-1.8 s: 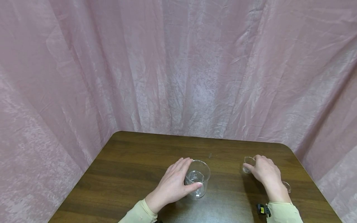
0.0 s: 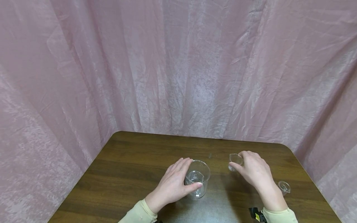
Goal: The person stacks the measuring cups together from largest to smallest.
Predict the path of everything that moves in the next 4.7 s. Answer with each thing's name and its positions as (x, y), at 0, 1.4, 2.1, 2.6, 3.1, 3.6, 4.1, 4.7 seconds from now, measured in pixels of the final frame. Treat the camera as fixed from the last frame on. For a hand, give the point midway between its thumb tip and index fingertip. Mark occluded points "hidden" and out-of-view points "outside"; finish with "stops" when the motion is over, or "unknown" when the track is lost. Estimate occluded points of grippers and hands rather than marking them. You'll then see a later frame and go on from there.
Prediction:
medium clear glass measuring cup: (235, 162) (231, 159) (229, 160) (226, 160) (218, 161) (212, 162) (205, 165) (201, 168)
right hand: (232, 160) (228, 158) (226, 158) (223, 159) (215, 159) (209, 160) (202, 163) (198, 166)

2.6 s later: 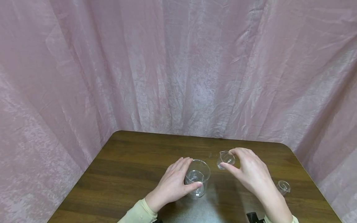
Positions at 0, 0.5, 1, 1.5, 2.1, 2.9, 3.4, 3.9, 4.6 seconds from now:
medium clear glass measuring cup: (226, 160) (218, 161) (212, 161) (205, 165) (201, 168) (200, 170) stops
right hand: (223, 158) (215, 159) (209, 159) (202, 163) (198, 166) (197, 169) (198, 169) stops

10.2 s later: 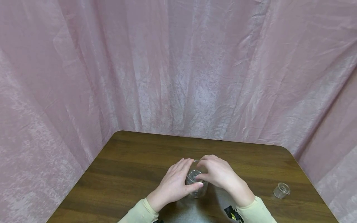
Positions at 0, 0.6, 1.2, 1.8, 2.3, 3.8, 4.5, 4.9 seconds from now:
right hand: (196, 173) (197, 170) (200, 169) (203, 169) (205, 168) (219, 167) (228, 166) (232, 165)

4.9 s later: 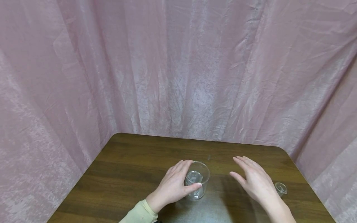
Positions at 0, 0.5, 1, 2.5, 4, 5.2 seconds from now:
right hand: (230, 165) (233, 166) (238, 166) (258, 172) (268, 175) (272, 182)

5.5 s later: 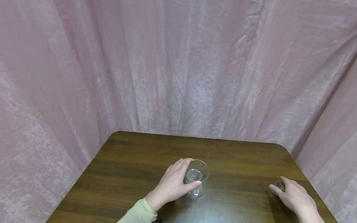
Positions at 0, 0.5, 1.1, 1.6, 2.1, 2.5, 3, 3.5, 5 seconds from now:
smallest clear glass measuring cup: (278, 187) (279, 188) (279, 187) (278, 188) (274, 186) (272, 184) (266, 180) (261, 177) (250, 172)
right hand: (272, 181) (275, 185) (277, 186) (275, 188) (272, 185) (269, 182) (264, 177) (259, 175) (248, 168)

